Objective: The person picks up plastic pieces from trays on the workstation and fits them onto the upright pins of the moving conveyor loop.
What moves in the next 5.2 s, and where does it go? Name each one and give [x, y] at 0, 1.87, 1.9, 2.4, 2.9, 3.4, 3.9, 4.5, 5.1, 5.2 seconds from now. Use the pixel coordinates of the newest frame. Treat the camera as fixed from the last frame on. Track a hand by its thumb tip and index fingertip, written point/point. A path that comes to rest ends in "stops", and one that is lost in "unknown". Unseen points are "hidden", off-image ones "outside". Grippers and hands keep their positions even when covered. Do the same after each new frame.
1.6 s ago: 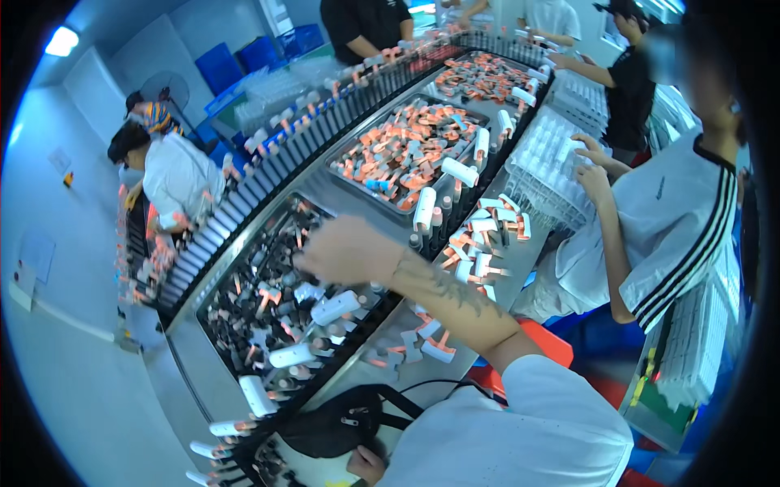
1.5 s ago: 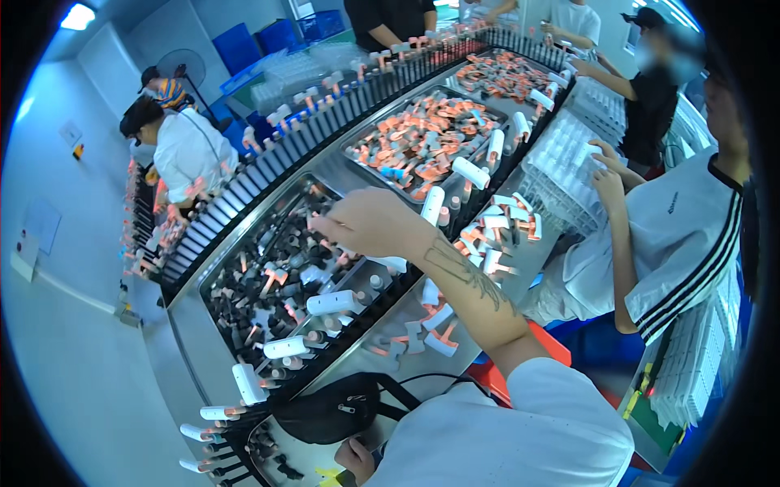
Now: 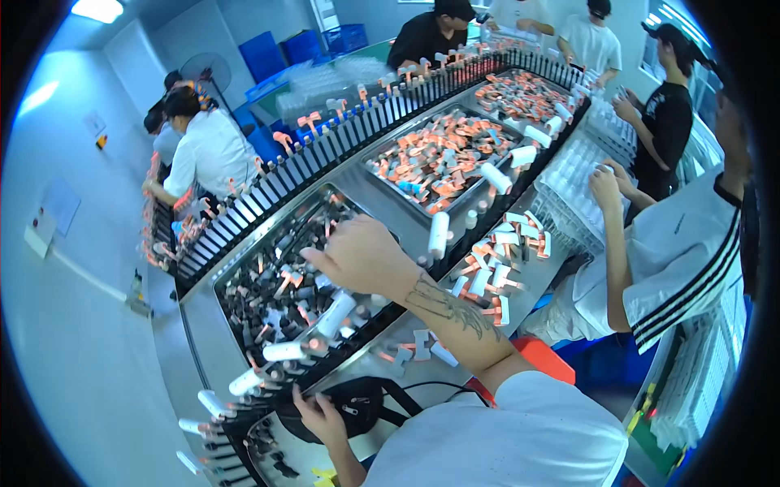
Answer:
left hand: [318, 395]/[297, 385] [383, 390]/[378, 389] [382, 390]/[377, 390] [382, 392]/[379, 393] [374, 391]/[372, 389] [358, 387]/[356, 385] [354, 382]/[351, 383] [340, 377]/[338, 379] [337, 370]/[333, 374] [334, 371]/[332, 375]
right hand: [312, 257]/[342, 260] [429, 174]/[448, 189] [421, 168]/[443, 184] [421, 201]/[440, 209] [391, 181]/[418, 196] [391, 194]/[418, 205] [420, 166]/[440, 183] [419, 117]/[435, 136] [381, 186]/[399, 197] [365, 186]/[385, 198]

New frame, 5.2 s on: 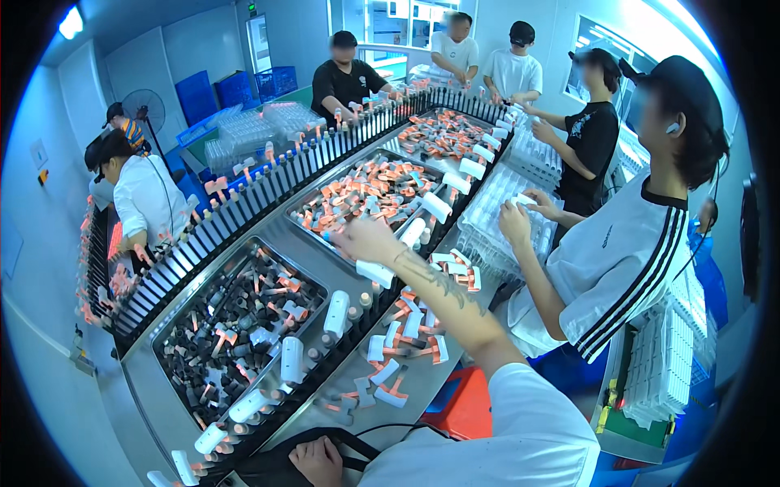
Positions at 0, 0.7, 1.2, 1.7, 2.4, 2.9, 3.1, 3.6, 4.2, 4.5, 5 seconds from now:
left hand: [329, 440]/[326, 446] [324, 437]/[320, 436] [325, 433]/[322, 438] [322, 432]/[318, 432] [328, 432]/[322, 440] [329, 431]/[325, 438] [329, 430]/[325, 438] [327, 431]/[324, 439] [318, 434]/[315, 435] [314, 433]/[312, 434] [310, 433]/[308, 433]
right hand: [334, 237]/[352, 250] [339, 226]/[352, 235] [375, 169]/[389, 186] [385, 192]/[395, 201] [403, 163]/[417, 178] [398, 186]/[410, 204] [384, 196]/[398, 216] [342, 235]/[356, 255] [293, 246]/[319, 251] [292, 230]/[311, 233] [330, 214]/[344, 224]

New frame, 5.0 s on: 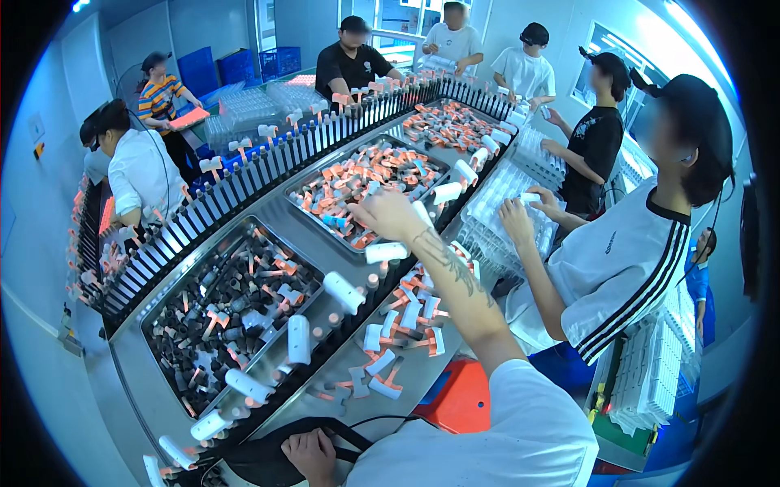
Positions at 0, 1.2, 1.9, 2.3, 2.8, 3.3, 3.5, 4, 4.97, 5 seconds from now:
left hand: [320, 432]/[317, 433] [324, 427]/[318, 434] [328, 427]/[323, 428] [324, 427]/[319, 431] [320, 430]/[318, 429] [330, 434]/[328, 434] [331, 439]/[330, 439] [334, 444]/[332, 446] [287, 332]/[290, 328] [291, 331]/[294, 329]
right hand: [352, 205]/[364, 216] [394, 173]/[405, 186] [440, 156]/[446, 169] [387, 186]/[401, 205] [349, 228]/[359, 229] [373, 186]/[384, 195] [380, 152]/[397, 169] [339, 218]/[360, 229] [362, 235]/[366, 249] [367, 229]/[371, 242]

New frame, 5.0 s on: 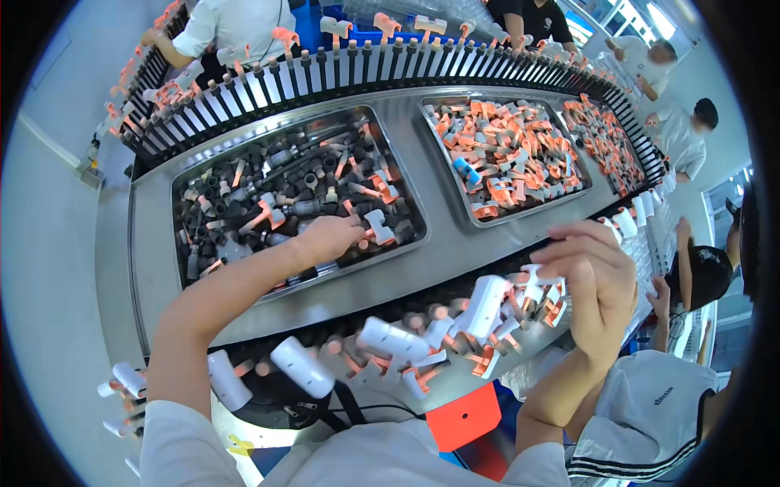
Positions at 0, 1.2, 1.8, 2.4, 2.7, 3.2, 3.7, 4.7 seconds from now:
small black plastic peg: hidden [309, 246] [318, 224] [302, 195] [292, 175] [299, 432] hidden hidden
left hand: [351, 242]/[355, 239] [309, 252]/[306, 248] [306, 234]/[308, 232] [348, 171]/[346, 170] [293, 186]/[291, 173] [315, 428]/[311, 419] [210, 436]/[212, 442] [319, 444]/[323, 443]
right hand: [565, 262]/[547, 270] [430, 282]/[438, 271] [445, 265]/[453, 273] [401, 282]/[411, 292] [349, 321]/[366, 311] [426, 248]/[433, 245] [423, 261]/[438, 275] [336, 274]/[340, 254]

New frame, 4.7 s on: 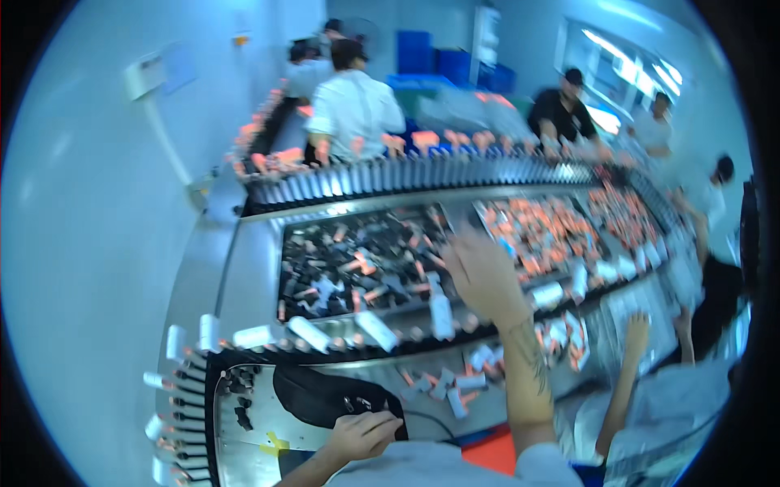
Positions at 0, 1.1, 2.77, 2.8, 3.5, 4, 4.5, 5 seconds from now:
left hand: [389, 428]/[395, 423] [393, 430]/[399, 425] [393, 431]/[395, 426] [392, 432]/[394, 427] [421, 306]/[427, 284] [422, 281]/[419, 279] [408, 294]/[394, 301] [408, 296]/[399, 274]
right hand: [449, 256]/[448, 252] [519, 255]/[521, 262] [542, 252]/[542, 249] [545, 244]/[544, 240] [452, 284]/[460, 290] [494, 390]/[495, 384] [493, 333]/[500, 341] [485, 261]/[488, 273]

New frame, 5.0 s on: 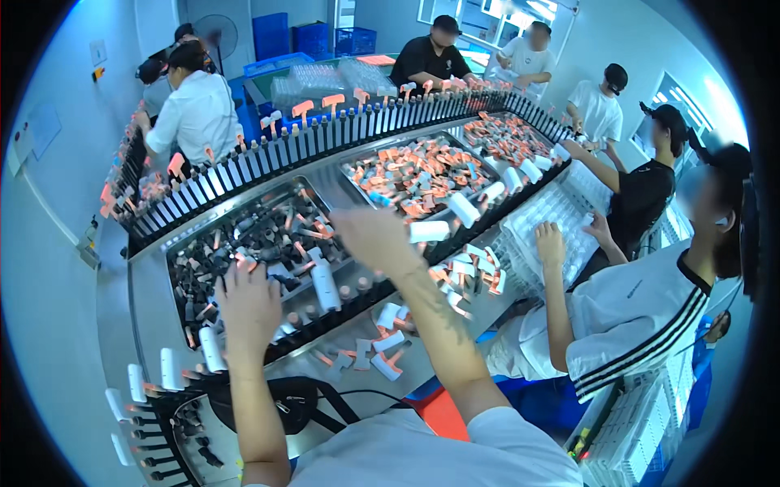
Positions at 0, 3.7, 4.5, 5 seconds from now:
left hand: [271, 281]/[257, 262] [319, 414]/[316, 412] [340, 399]/[337, 396] [262, 279]/[269, 273]
right hand: [339, 222]/[349, 232] [393, 206]/[402, 216] [339, 214]/[338, 231] [327, 314]/[324, 304]

